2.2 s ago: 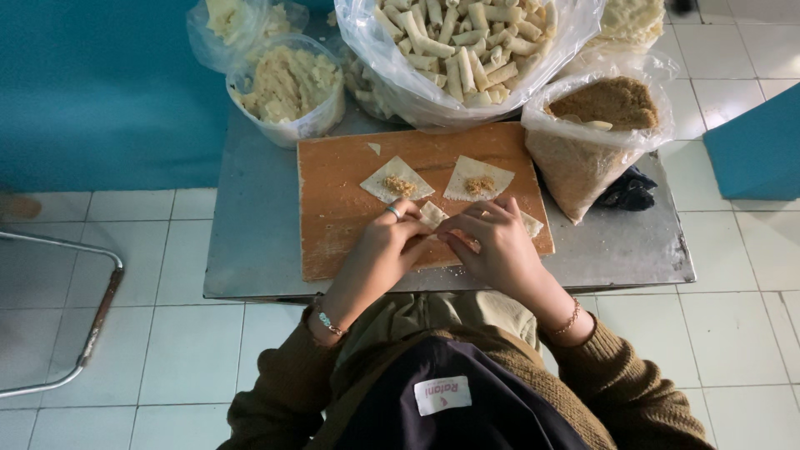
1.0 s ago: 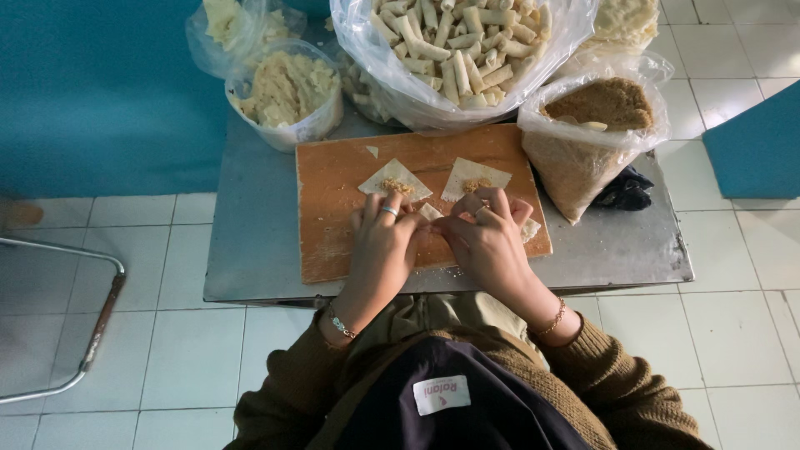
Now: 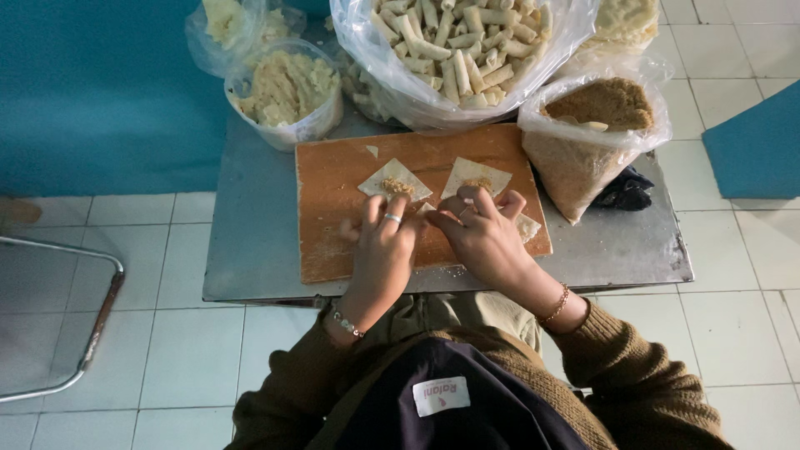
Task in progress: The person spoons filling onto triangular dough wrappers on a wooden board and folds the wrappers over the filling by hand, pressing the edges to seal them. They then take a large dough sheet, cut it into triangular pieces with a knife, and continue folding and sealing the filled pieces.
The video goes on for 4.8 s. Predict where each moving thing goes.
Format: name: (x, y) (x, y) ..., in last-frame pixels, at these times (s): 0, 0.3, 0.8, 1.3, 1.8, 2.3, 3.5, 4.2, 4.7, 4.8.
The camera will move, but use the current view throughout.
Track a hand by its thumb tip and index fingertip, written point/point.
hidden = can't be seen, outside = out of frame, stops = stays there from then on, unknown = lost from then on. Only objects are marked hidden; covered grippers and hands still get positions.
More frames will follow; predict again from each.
small filled dough wrapper: (426, 211) (425, 207) (425, 203) (435, 193) hidden hidden hidden hidden hidden hidden
small filled dough wrapper: (525, 229) (525, 229) (525, 229) (525, 229) (525, 229) (506, 230) (511, 226) (508, 219) (504, 215) (501, 216)
left hand: (423, 229)/(422, 224) (410, 230)/(413, 216) (416, 224)/(419, 204) (387, 221)/(389, 208) (467, 243)/(455, 239) (480, 240)/(469, 233) (509, 238)/(513, 209) (504, 242)/(496, 233) (505, 241)/(496, 232) (502, 252)/(494, 232)
right hand: (442, 229)/(429, 216) (443, 230)/(427, 213) (444, 220)/(427, 200) (438, 199)/(434, 185) (565, 99)/(551, 98) (528, 230)/(536, 216) (525, 228)/(531, 191) (527, 237)/(526, 194) (512, 239)/(514, 223) (512, 236)/(512, 221)

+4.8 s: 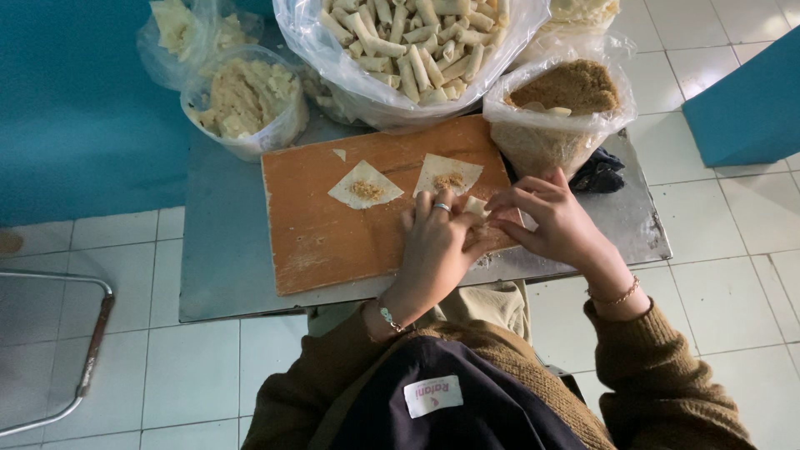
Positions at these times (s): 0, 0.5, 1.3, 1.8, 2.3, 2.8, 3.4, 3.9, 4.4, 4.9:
small filled dough wrapper: (476, 210) (480, 211) (476, 208) (477, 205) (473, 202) (471, 194) (469, 193) hidden hidden hidden
left hand: (486, 243)/(477, 224) (484, 224)/(480, 217) (474, 231)/(468, 219) (475, 219)/(469, 205) (459, 224)/(462, 217) (455, 217)/(462, 200) (409, 205)/(405, 185) (418, 193)/(405, 192) (420, 193)/(418, 183) (420, 194)/(425, 177)
right hand: (495, 226)/(494, 212) (487, 222)/(485, 207) (489, 227)/(485, 216) (486, 222)/(483, 207) (486, 218)/(480, 209) (492, 212)/(474, 196) (484, 205)/(475, 187) (483, 169)/(489, 164) (484, 100)/(482, 93) (471, 171)/(486, 163)

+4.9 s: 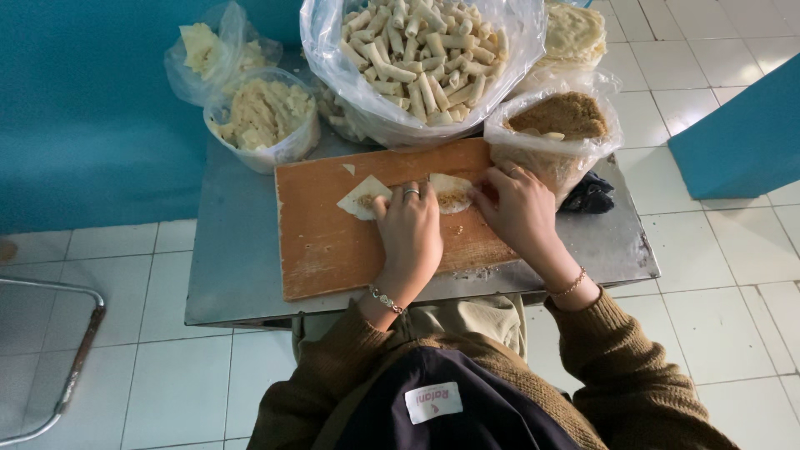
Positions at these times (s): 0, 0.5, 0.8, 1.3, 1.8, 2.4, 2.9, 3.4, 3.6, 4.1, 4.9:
small filled dough wrapper: (451, 194) (453, 193) (451, 195) (448, 194) (449, 191) (443, 187) (444, 187) (441, 184) (438, 185) (437, 182) (428, 179)
left hand: (420, 212)/(426, 197) (445, 199)/(454, 169) (438, 207)/(451, 173) (437, 209)/(443, 196) (441, 204)/(443, 198) (451, 205)/(439, 201) (436, 186)/(438, 187) (432, 196)/(433, 187) (437, 196)/(428, 188) (426, 189)/(427, 185) (415, 172)/(414, 175)
right hand: (470, 192)/(484, 185) (463, 191)/(475, 158) (463, 193)/(468, 152) (473, 200)/(456, 162) (468, 209)/(453, 170) (457, 194)/(443, 169) (454, 192)/(450, 187) (452, 203)/(452, 192) (449, 192)/(448, 187) (453, 193)/(448, 182) (450, 192)/(433, 170)

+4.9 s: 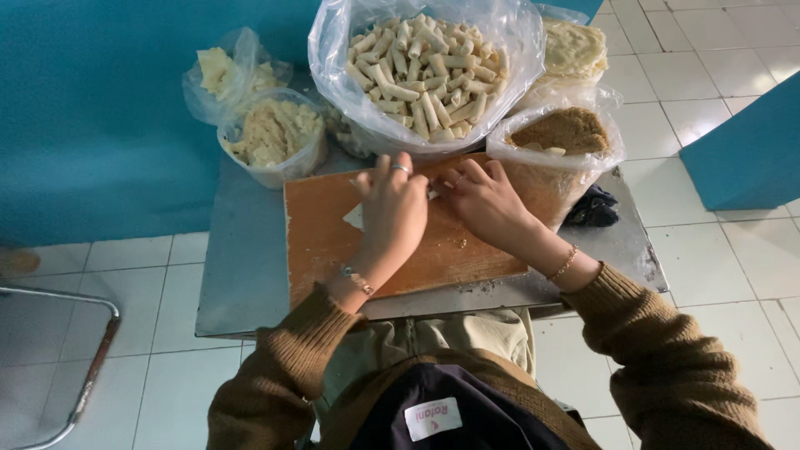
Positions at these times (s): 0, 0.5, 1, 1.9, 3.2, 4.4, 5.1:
small filled dough wrapper: (356, 217) (356, 217) (356, 217) (376, 216) (371, 218) (374, 208) (376, 203)
left hand: (420, 186)/(420, 189) (354, 204)/(347, 198) (356, 216)/(346, 217) (363, 209)/(367, 191) (375, 229)/(381, 210) (383, 208)/(376, 200) (385, 209)/(378, 204)
right hand: (456, 205)/(439, 184) (451, 185)/(428, 171) (479, 128)/(461, 143) (411, 223)/(423, 215) (404, 223)/(392, 191) (397, 209)/(394, 208) (398, 216)/(397, 209)

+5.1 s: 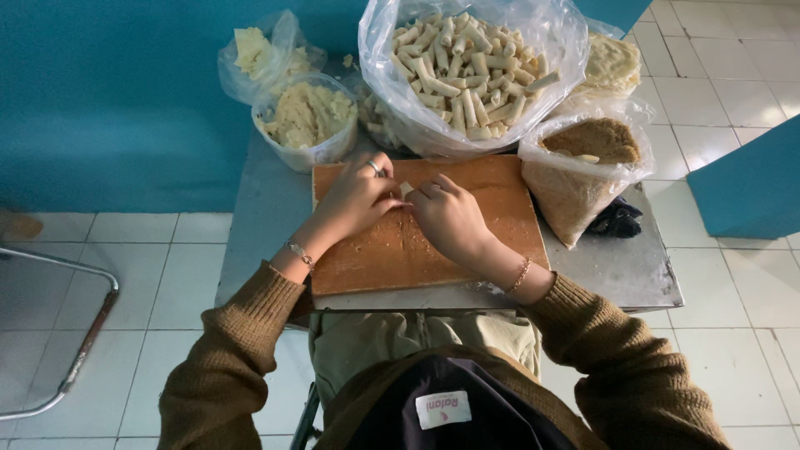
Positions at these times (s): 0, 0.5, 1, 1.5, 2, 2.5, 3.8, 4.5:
small filled dough wrapper: (406, 194) (407, 191) (405, 185) (399, 179) hidden hidden hidden hidden
round dough sheets: hidden hidden hidden hidden hidden hidden (699, 12) (423, 211)
round dough sheets: hidden hidden hidden hidden hidden hidden (699, 12) (425, 211)
left hand: (401, 203)/(395, 198) (402, 201)/(393, 195) (401, 190)/(393, 188) (386, 185)/(389, 177) (380, 220)/(376, 209) (383, 220)/(378, 213) (397, 217)/(400, 199) (368, 229)/(415, 202)
right hand: (413, 212)/(413, 204) (415, 209)/(411, 200) (421, 209)/(415, 192) (420, 196)/(406, 172) (418, 148)/(418, 134) outside outside (426, 246)/(418, 232)

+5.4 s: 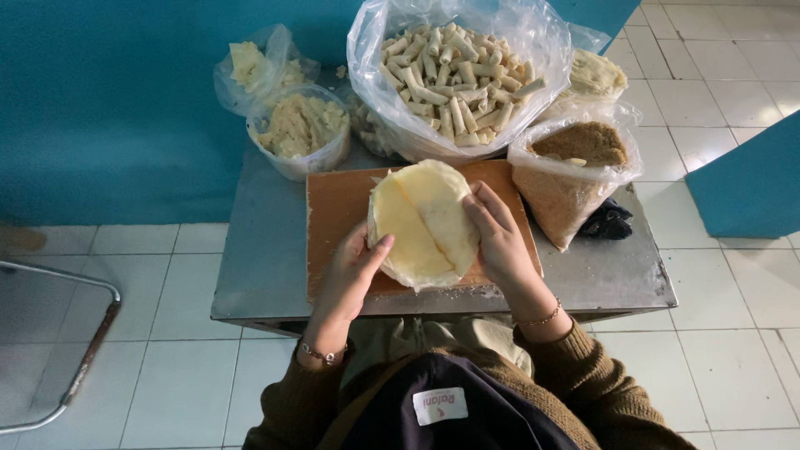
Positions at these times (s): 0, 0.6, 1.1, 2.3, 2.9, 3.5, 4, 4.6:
round dough sheets: (424, 225) (422, 238) (404, 237) (427, 237) (410, 237) (376, 241) stops
round dough sheets: (424, 225) (450, 214) (438, 226) (650, 216) (693, 213) (477, 233) stops
left hand: (392, 235)/(399, 213) (398, 241)/(384, 210) (416, 244)/(404, 235) (407, 230)/(389, 212) (389, 213)/(379, 208) (329, 213)/(307, 184) (316, 256)/(285, 219) (402, 194)/(416, 179)
right hand: (468, 197)/(457, 203) (493, 195)/(472, 190) (472, 201)/(440, 189) (675, 230)/(676, 202) (681, 227)/(689, 222) (521, 258)/(514, 220) (539, 267)/(548, 246) (468, 162)/(472, 164)

